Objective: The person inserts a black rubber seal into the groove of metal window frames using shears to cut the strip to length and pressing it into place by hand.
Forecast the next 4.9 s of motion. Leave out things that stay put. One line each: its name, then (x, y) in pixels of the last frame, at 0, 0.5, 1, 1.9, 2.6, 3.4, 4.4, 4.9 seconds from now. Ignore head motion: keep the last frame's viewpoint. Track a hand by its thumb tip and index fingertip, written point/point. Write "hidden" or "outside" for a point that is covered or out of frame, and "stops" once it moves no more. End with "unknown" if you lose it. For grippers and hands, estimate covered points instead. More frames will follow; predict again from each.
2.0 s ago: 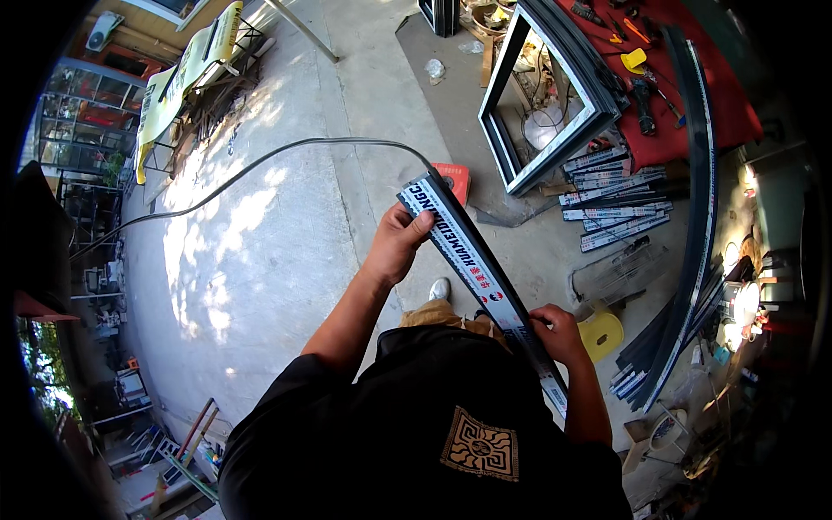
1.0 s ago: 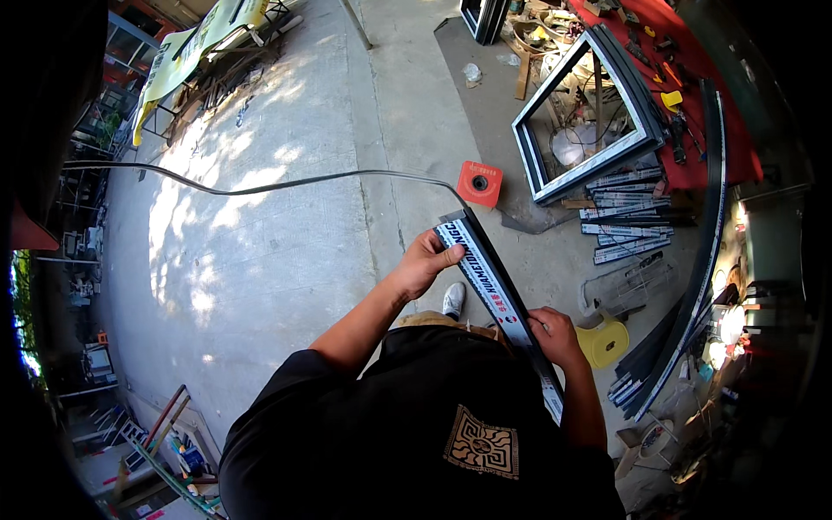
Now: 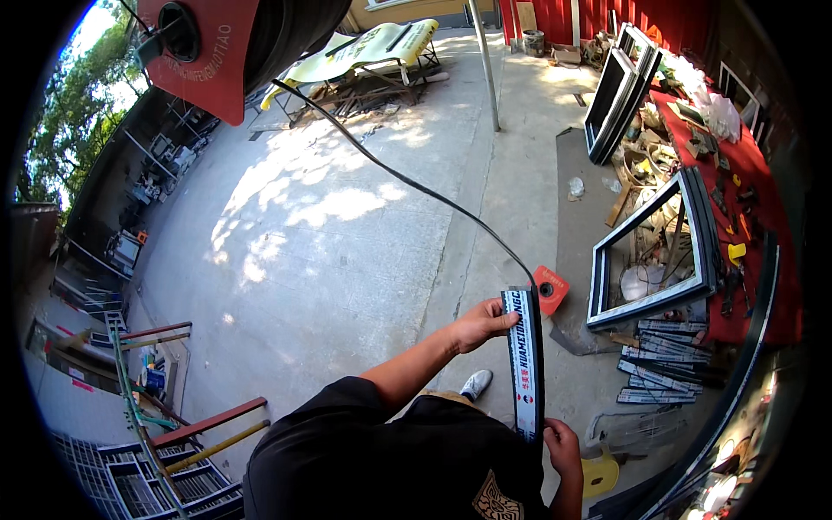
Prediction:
long dark metal frame profile with printed label: (526, 380) (529, 377) (535, 371) (537, 375) (530, 384) (511, 385) (511, 402) (526, 455)
black rubber seal strip: (410, 182) (410, 182) (424, 172) (447, 266) (393, 251) (385, 280) (535, 315) (523, 267)
left hand: (520, 317)/(528, 317) (504, 284)/(513, 266) (289, 70)/(305, 62) (453, 327)/(453, 332) (477, 305)/(487, 314) (508, 226)/(512, 231) (486, 293)/(509, 302) (510, 272)/(532, 290)
right hand: (546, 425)/(544, 417) (545, 400)/(533, 405) (548, 398)/(535, 401) (550, 396)/(537, 398) (543, 397)/(530, 401) (532, 404)/(523, 404) (520, 399)/(516, 392) (531, 476)/(532, 478)

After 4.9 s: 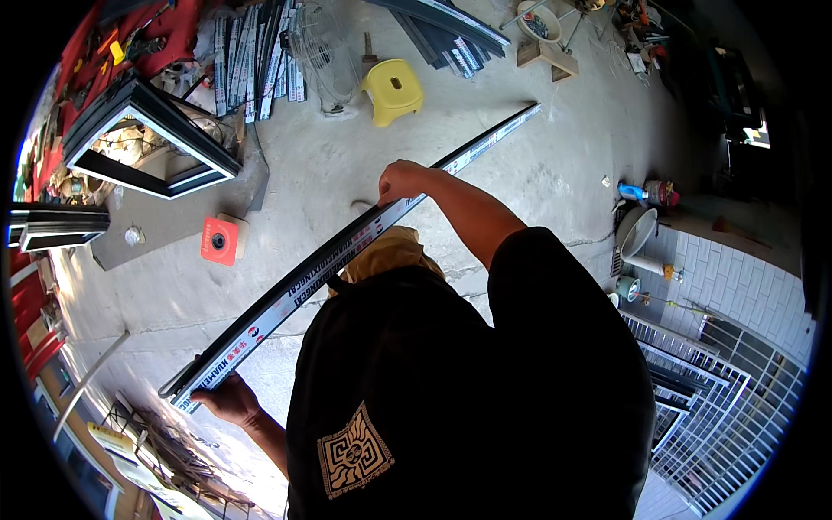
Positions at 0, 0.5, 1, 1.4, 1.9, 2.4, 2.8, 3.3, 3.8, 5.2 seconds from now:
long dark metal frame profile with printed label: (348, 247) (345, 242) (362, 224) (371, 216) (377, 210) (378, 211) (374, 214) (374, 211) (376, 212) (314, 258)
black rubber seal strip: (182, 372) (211, 303) (213, 307) (182, 339) (194, 324) (158, 370) (152, 376) (153, 373) (195, 318) (279, 476)
left hand: (191, 396)/(190, 361) (178, 397)/(175, 356) (172, 399)/(167, 363) (169, 402)/(162, 361) (167, 402)/(162, 361) (165, 403)/(159, 360) (168, 400)/(163, 363) (167, 401)/(162, 360) (168, 402)/(165, 359) (176, 392)/(174, 352)
right hand: (383, 204)/(387, 196) (323, 245)/(325, 237) (361, 216)/(362, 209) (380, 199)/(376, 196) (407, 181)/(409, 176) (405, 179)/(403, 177) (410, 178)/(413, 175) (412, 176)/(408, 174) (435, 161)/(433, 160) (445, 152)/(443, 153)

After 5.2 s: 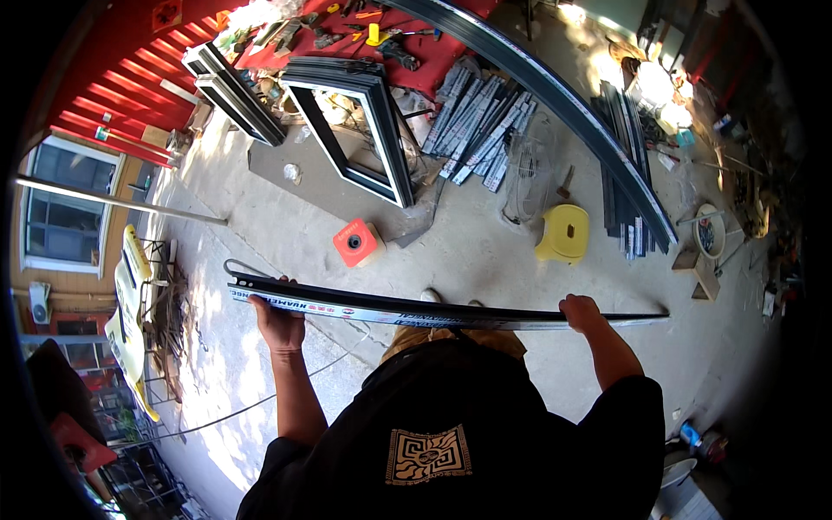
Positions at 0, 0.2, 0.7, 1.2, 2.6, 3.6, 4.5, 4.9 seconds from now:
long dark metal frame profile with printed label: (422, 315) (395, 290) (365, 211) (367, 159) (332, 159) (333, 161) (314, 160) (317, 160)
black rubber seal strip: (241, 411) (251, 392) (224, 332) (238, 274) (249, 254) (268, 264) (256, 257) (260, 259)
black-handled shears: hidden hidden (314, 71) (316, 56) (269, 92) (253, 115) (264, 116) (279, 111)
left hand: (248, 297)/(273, 276) (262, 266)/(289, 248) (307, 192)/(327, 182) (324, 148)/(349, 139) (297, 144)/(321, 132) (308, 147)/(317, 137) (291, 144)/(294, 119) (291, 146)/(300, 118)
right hand: (569, 309)/(567, 310) (568, 293)/(559, 290) (489, 200)/(487, 194) (376, 81)/(382, 75) (377, 79)/(366, 74) (336, 93)/(330, 83) (330, 95)/(319, 86) (337, 89)/(325, 81)

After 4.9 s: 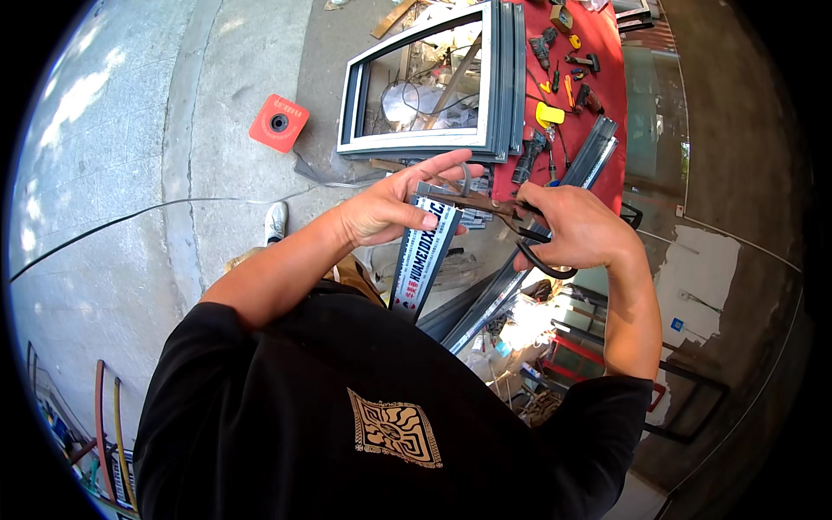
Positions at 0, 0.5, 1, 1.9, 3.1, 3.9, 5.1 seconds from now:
long dark metal frame profile with printed label: (420, 257) (418, 256) (425, 246) (430, 255) (402, 263) stops
black rubber seal strip: (214, 201) (225, 206) (256, 196) (246, 193) (209, 216) (213, 201) (228, 195)
black-handled shears: (510, 214) (552, 181) (513, 132) (515, 126) stops
left hand: (440, 223)/(471, 152) (431, 219)/(458, 155) (437, 213)/(447, 155) (443, 215)/(463, 160) (412, 226)/(445, 162) (421, 217)/(448, 171) (414, 216)/(438, 175)
right hand: (521, 261)/(530, 209) (543, 207)/(552, 184) (507, 144)/(511, 146) (472, 206)/(472, 180) (459, 165)/(462, 159) (464, 182)/(460, 181) (445, 168)/(442, 163)

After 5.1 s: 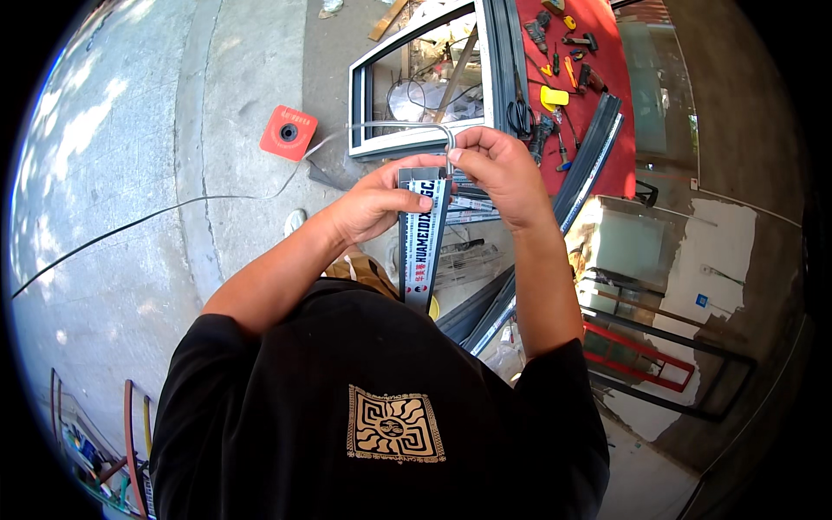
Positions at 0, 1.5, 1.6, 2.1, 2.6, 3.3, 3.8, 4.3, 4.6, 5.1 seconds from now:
long dark metal frame profile with printed label: (420, 244) (419, 245) (419, 245) (419, 246) (420, 250) (411, 258) (408, 275) (406, 268) stops
black rubber seal strip: (247, 196) (247, 197) (247, 197) (246, 199) (242, 208) (241, 196) (234, 205) (218, 209) (180, 237) (195, 207)
left hand: (429, 200)/(449, 161) (429, 199)/(448, 162) (429, 198)/(448, 162) (430, 198)/(446, 153) (431, 199)/(433, 129) (426, 188)/(430, 127) (414, 193)/(422, 129) (402, 189)/(415, 120) (404, 182)/(416, 115) (400, 187)/(419, 121)
right hand: (454, 152)/(451, 147) (453, 161)/(454, 157) (453, 161)/(454, 157) (445, 181)/(445, 176) (439, 206)/(446, 209) (423, 299)/(428, 299) (418, 265)/(425, 264) (405, 326)/(413, 330) (404, 333)/(414, 335) (405, 323)/(411, 324)

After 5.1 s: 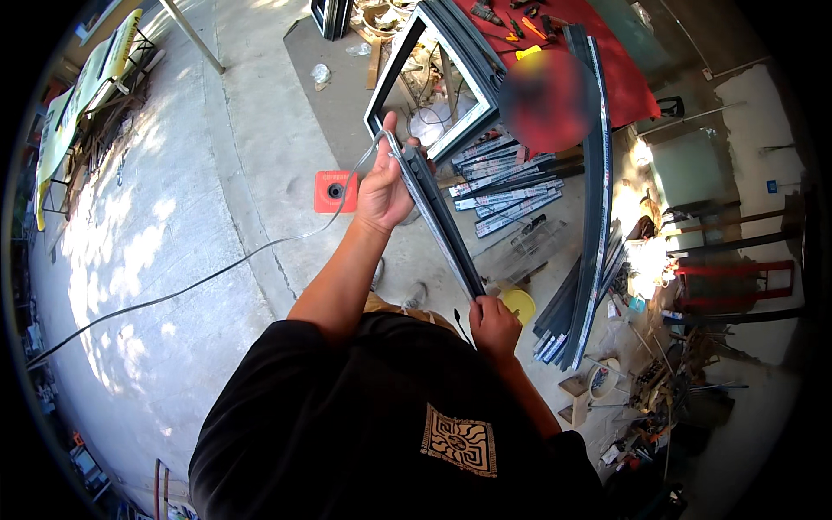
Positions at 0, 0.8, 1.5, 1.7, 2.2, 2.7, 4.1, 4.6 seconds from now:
long dark metal frame profile with printed label: (445, 231) (440, 224) (459, 271) (469, 300) (459, 317) (459, 315) (461, 332) (457, 338)
black rubber seal strip: (260, 250) (261, 239) (272, 237) (332, 200) (265, 152) (311, 172) (269, 133) (267, 140)
left hand: (395, 161)/(392, 113) (391, 160)/(401, 118) (360, 150)/(386, 122) (362, 129)/(385, 119) (332, 116)/(340, 109) (331, 94)/(341, 86) (313, 94)/(324, 83) (302, 103)/(312, 90)
right hand: (475, 301)/(481, 300) (467, 290)/(475, 291) (455, 298)/(464, 294) (449, 297)/(454, 299) (469, 349)/(472, 346) (459, 330)/(463, 329) (482, 373)/(484, 371) (478, 377)/(477, 380)

